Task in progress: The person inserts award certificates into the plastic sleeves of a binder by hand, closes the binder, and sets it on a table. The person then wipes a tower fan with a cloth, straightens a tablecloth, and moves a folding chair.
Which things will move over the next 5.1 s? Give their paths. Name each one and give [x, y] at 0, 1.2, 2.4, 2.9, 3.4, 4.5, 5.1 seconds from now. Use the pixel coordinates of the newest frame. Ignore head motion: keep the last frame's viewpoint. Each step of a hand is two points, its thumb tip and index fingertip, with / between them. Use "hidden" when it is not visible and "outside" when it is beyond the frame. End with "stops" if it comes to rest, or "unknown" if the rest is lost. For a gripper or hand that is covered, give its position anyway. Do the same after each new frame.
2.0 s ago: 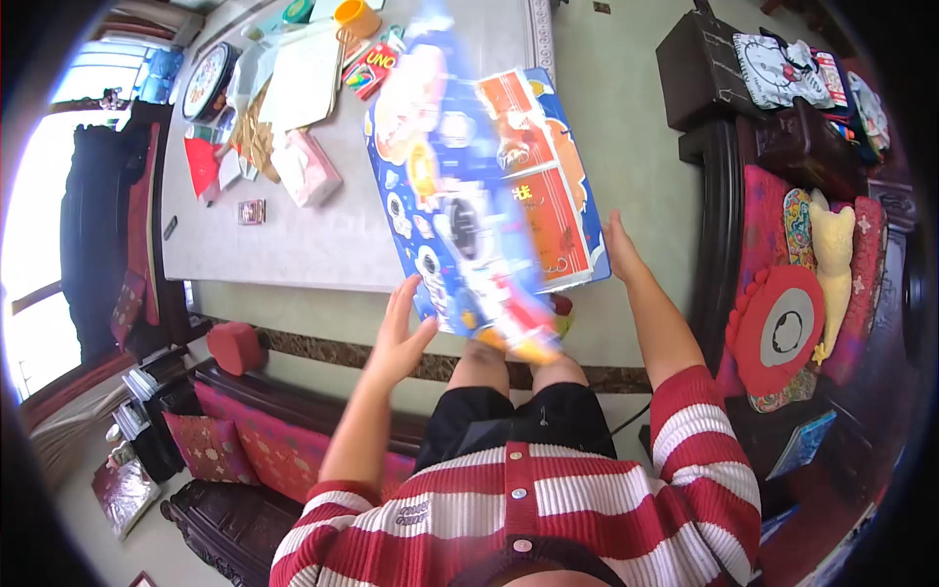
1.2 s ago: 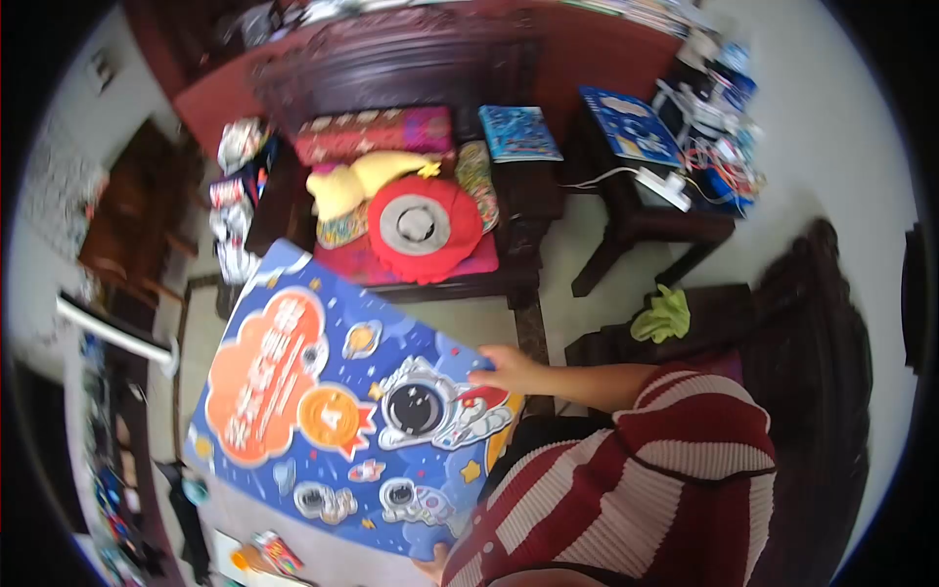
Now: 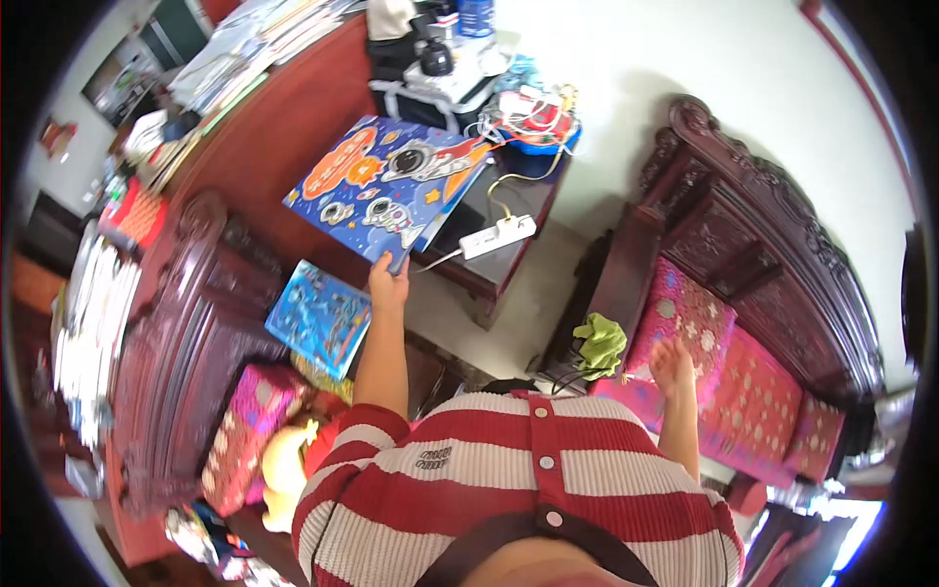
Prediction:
large blue astronaut binder: [389, 181] [407, 203] stops
small light blue book: [320, 317] [330, 325] [395, 183] [393, 161] stops
green cloth: [599, 343] [599, 343] [631, 364] [621, 262] [517, 261] [367, 360] [343, 366]
left hand: [386, 253]/[384, 245] [338, 366]/[331, 379] [408, 204]/[395, 203] [399, 180]/[381, 183] [422, 484]/[405, 488] [500, 556]/[500, 559] [489, 568]/[493, 570]
right hand: [677, 337]/[661, 339] [603, 342]/[615, 323] [638, 348]/[654, 334] [621, 255]/[641, 237] [515, 258]/[504, 243] [356, 358]/[346, 332] [348, 383]/[332, 366]

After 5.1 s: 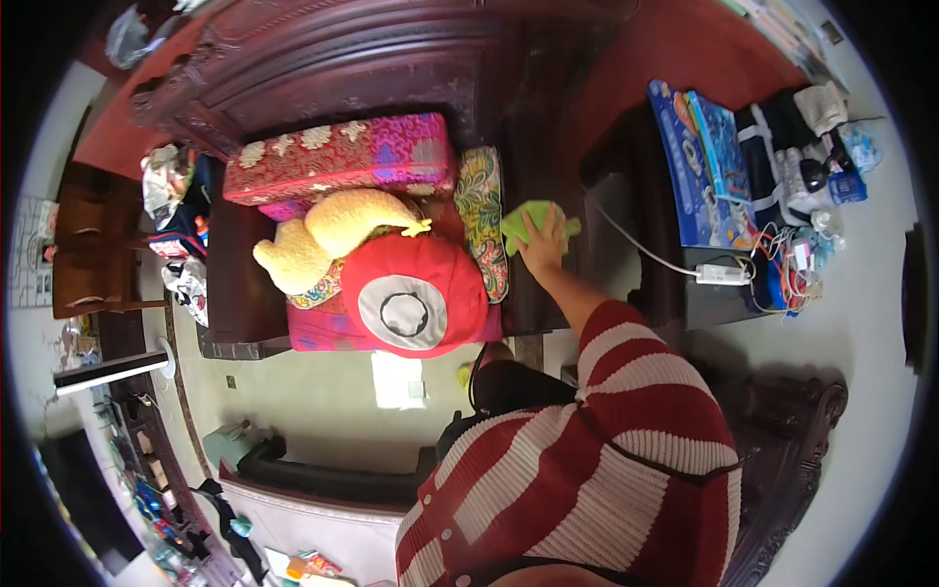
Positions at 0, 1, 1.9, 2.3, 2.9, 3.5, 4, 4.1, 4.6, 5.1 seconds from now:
green cloth: [534, 225] [517, 125] hidden hidden [77, 375] [66, 365] [72, 374] [72, 377] [72, 391] [75, 385]
white and black tower fan: [114, 373] [114, 373] [114, 373] [114, 373] [114, 373] [102, 359] [100, 350] [100, 350] stops
left hand: [425, 485]/[421, 486] [398, 477]/[400, 475] [300, 525]/[307, 525] [184, 487]/[186, 489] [99, 452]/[100, 455] [56, 388]/[60, 382] [55, 387]/[56, 378] [56, 389]/[57, 380] [56, 397]/[59, 386] [70, 410]/[76, 405]
right hand: [519, 240]/[526, 213] [516, 131]/[514, 117] [257, 332]/[260, 318] [185, 355]/[191, 346] [71, 374]/[69, 363] [64, 365]/[58, 361] [69, 371]/[64, 360] [68, 375]/[63, 364] [68, 388]/[63, 372] [70, 383]/[67, 370]

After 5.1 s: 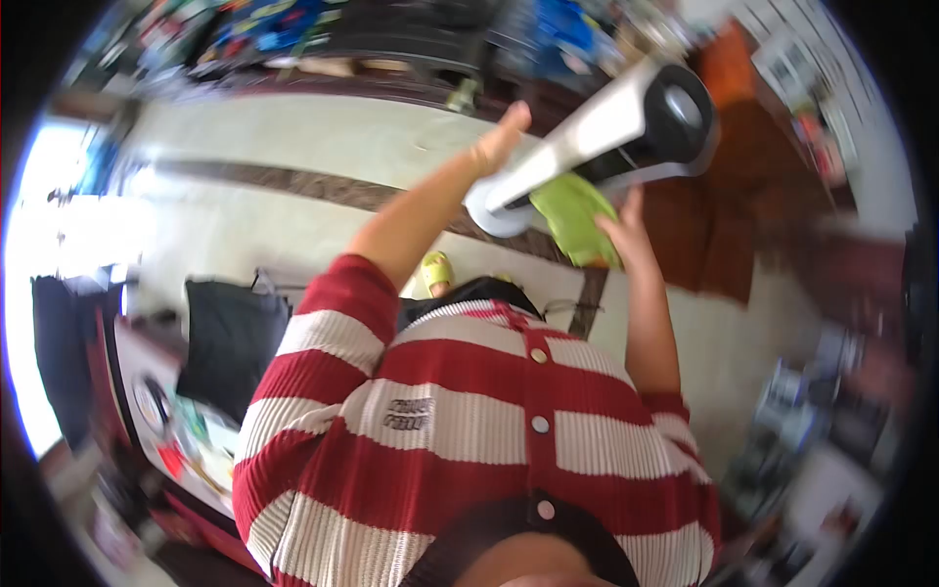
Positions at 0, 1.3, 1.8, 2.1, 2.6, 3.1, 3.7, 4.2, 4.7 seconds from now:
green cloth: [578, 219] [635, 170] [629, 174] [618, 171] [480, 328] [357, 455] [344, 501] stops
white and black tower fan: [594, 147] [563, 103] [561, 103] [571, 97] [577, 89] stops
grey tablecloth: [169, 418] [169, 418] [169, 418] [169, 418] [169, 418] [169, 418] [169, 418] [269, 488] [267, 493]
left hand: [520, 105]/[520, 108] [625, 216]/[570, 156] [615, 200]/[568, 137] [604, 202]/[562, 133] [471, 431]/[455, 435] [476, 539]/[475, 539] [389, 578]/[391, 570] [337, 557]/[333, 544] [345, 557]/[341, 549]
right hand: [596, 216]/[635, 183] [618, 153]/[598, 123] [619, 160]/[600, 139] [613, 153]/[599, 139] [549, 270]/[543, 270] [344, 452]/[357, 458] [336, 501]/[339, 500] [329, 488]/[329, 493] [332, 495]/[333, 495]

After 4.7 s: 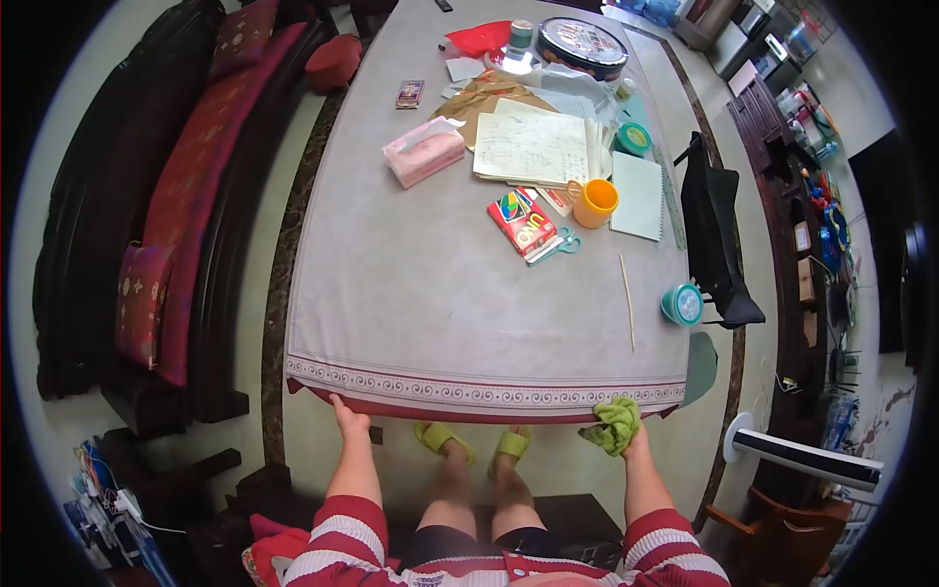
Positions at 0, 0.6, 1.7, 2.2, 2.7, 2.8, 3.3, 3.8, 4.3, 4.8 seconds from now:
green cloth: [613, 424] [616, 426] [616, 428] [612, 429] [615, 437] [637, 433] [671, 400] [677, 397] [700, 487] [723, 558]
grey tablecloth: [491, 227] [492, 226] [511, 225] [521, 251] [519, 253] [519, 253] [488, 250] [532, 261] [494, 189] [494, 189]
right hand: [631, 405]/[619, 403] [636, 410]/[624, 407] [637, 411]/[625, 408] [635, 413]/[624, 412] [641, 419]/[636, 422] [659, 414]/[669, 417] [691, 368]/[676, 375] [699, 371]/[688, 376] [720, 469]/[701, 473] [724, 569]/[727, 556]

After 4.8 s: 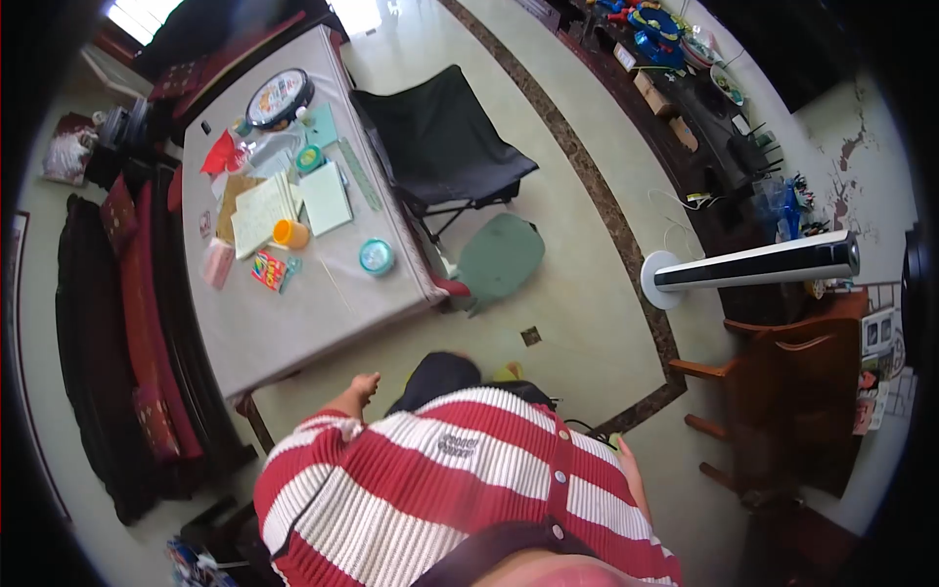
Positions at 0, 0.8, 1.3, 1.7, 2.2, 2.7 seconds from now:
green cloth: [606, 439] hidden hidden outside outside [375, 29]
black folding chair: [437, 147] [433, 139] [431, 146] [427, 135] [456, 127] [467, 109]
left hand: [379, 373]/[379, 379] [545, 124]/[539, 128] [448, 98]/[440, 109] [357, 63]/[338, 75] [384, 75]/[386, 81] [409, 59]/[413, 66]
right hand: [611, 452]/[615, 435] [722, 185]/[713, 181] [642, 22]/[637, 26] outside outside [364, 29]/[361, 37]

